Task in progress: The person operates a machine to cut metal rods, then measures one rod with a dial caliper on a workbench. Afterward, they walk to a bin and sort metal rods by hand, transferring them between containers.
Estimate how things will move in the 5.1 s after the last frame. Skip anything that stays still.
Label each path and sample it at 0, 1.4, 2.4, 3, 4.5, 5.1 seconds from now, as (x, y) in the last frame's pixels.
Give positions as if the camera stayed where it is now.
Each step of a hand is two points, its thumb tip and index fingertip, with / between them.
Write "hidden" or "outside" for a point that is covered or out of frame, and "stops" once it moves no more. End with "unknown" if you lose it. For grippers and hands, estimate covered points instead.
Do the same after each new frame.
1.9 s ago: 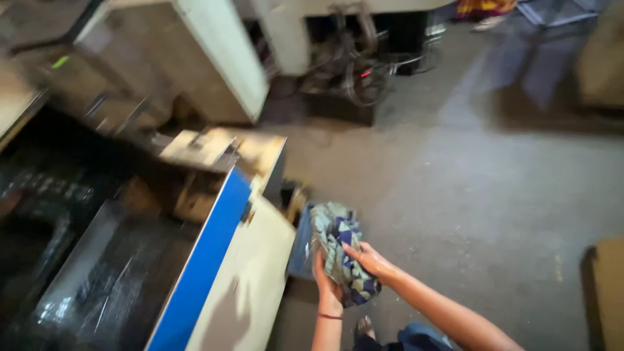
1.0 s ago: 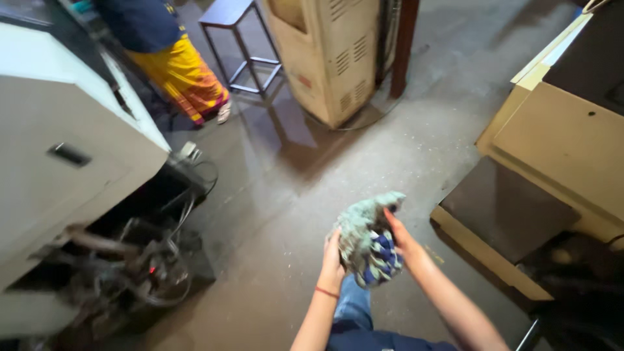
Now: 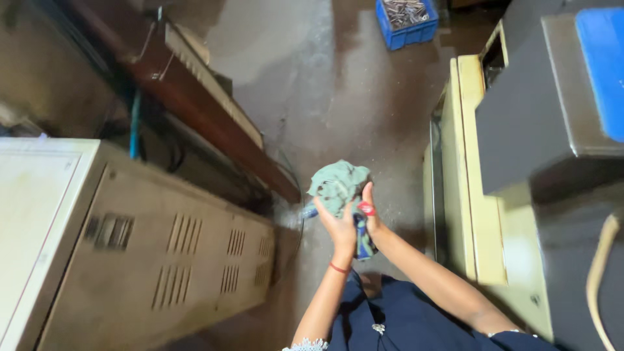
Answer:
green and blue patterned rag: (343, 198) outside outside outside outside outside
left hand: (351, 200)/(321, 188) outside outside outside outside outside
right hand: (364, 179)/(333, 184) outside outside outside outside outside

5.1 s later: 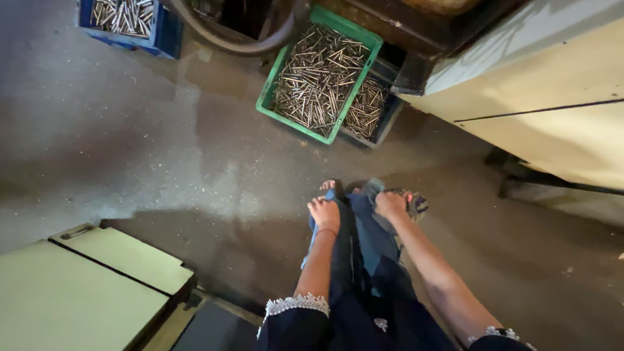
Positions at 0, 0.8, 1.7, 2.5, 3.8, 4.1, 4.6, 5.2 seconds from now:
green and blue patterned rag: (395, 203) (387, 219) (248, 121) (229, 128) (234, 126) stops
left hand: (330, 198)/(327, 200) (332, 246)/(328, 246) (244, 119)/(233, 115) (214, 133)/(216, 123) (274, 96)/(280, 93) (287, 96)/(289, 94) (263, 95)/(267, 91) (277, 90)/(285, 88)
right hand: (376, 209)/(378, 206) (368, 230)/(369, 218) (271, 96)/(239, 106) (251, 141)/(242, 119) (305, 82)/(313, 60) (309, 75)/(311, 68) (310, 73)/(316, 70) (322, 96)/(313, 90)

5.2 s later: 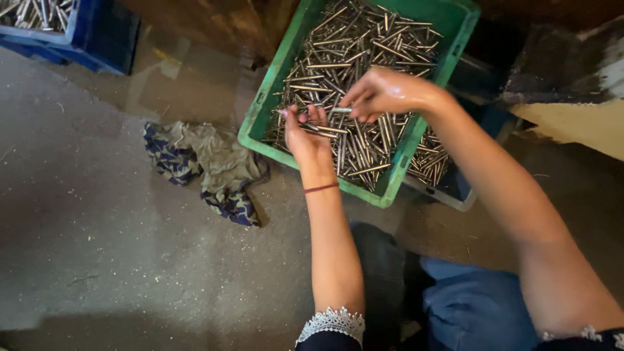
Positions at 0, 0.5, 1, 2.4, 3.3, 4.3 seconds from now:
handful of metal rods: (317, 121) (302, 114) (294, 113) (316, 97) (278, 110) (345, 114)
left hand: (282, 109)/(294, 105) (273, 106)/(274, 91) (267, 107)/(258, 85) (331, 102)/(315, 77) (289, 101)/(269, 88) (343, 108)/(356, 96)
right hand: (361, 112)/(343, 105) (356, 52)/(350, 27) (322, 106)/(322, 86) (339, 95)/(318, 83) (354, 99)/(351, 92) (309, 57)/(315, 101)

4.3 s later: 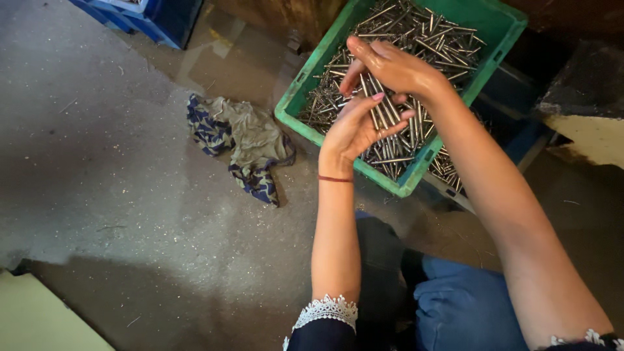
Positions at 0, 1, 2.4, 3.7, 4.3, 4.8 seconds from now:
handful of metal rods: (378, 103) (332, 106) (314, 109) (318, 112) (315, 114) (319, 110)
left hand: (377, 97)/(391, 89) (317, 86)/(332, 85) (320, 89)/(323, 101) (314, 97)/(318, 94) (311, 95)/(318, 97) (309, 93)/(322, 92)
right hand: (353, 41)/(351, 88) (400, 63)/(411, 71) (382, 81)/(383, 80) (347, 80)/(358, 81) (343, 64)/(353, 65) (327, 56)/(331, 57)

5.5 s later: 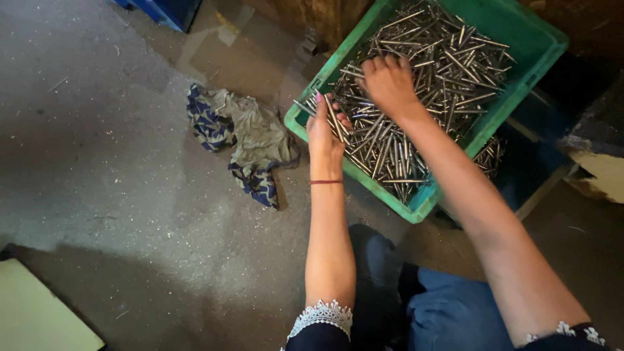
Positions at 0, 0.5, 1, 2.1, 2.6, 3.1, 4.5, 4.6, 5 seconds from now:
handful of metal rods: (327, 116) (340, 113) (337, 110) (317, 114) (317, 114) (308, 118) (319, 116) stops
left hand: (316, 95)/(329, 97) (327, 88)/(343, 87) (321, 83)/(339, 81) (293, 93)/(312, 88) (291, 92)/(311, 86) (278, 97)/(301, 86) (287, 94)/(308, 84) stops
right hand: (355, 78)/(369, 67) (387, 54)/(391, 69) (364, 75)/(367, 84) (377, 143)/(374, 132) (376, 117)/(379, 113) (357, 123)/(357, 105) (361, 111)/(363, 89) (360, 104)/(360, 87) (347, 107)/(355, 97)

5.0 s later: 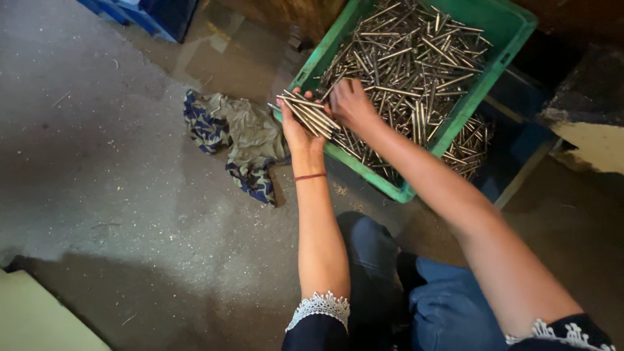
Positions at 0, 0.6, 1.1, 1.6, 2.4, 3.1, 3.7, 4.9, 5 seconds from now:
handful of metal rods: (307, 114) (307, 112) (399, 104) hidden hidden hidden hidden hidden hidden
left hand: (274, 93)/(295, 82) (275, 90)/(295, 79) (373, 66)/(399, 57) (457, 76)/(490, 72) (420, 107)/(464, 113) (435, 116)/(448, 120) (400, 108)/(416, 106) (370, 104)/(384, 101) (367, 104)/(380, 101)
right hand: (335, 103)/(342, 93) (352, 94)/(359, 90) (510, 41)/(498, 62) (534, 103)/(525, 96) (441, 174)/(441, 174) (481, 153)/(481, 145) (467, 130)/(466, 121) (445, 147)/(443, 147) (435, 150)/(436, 146)

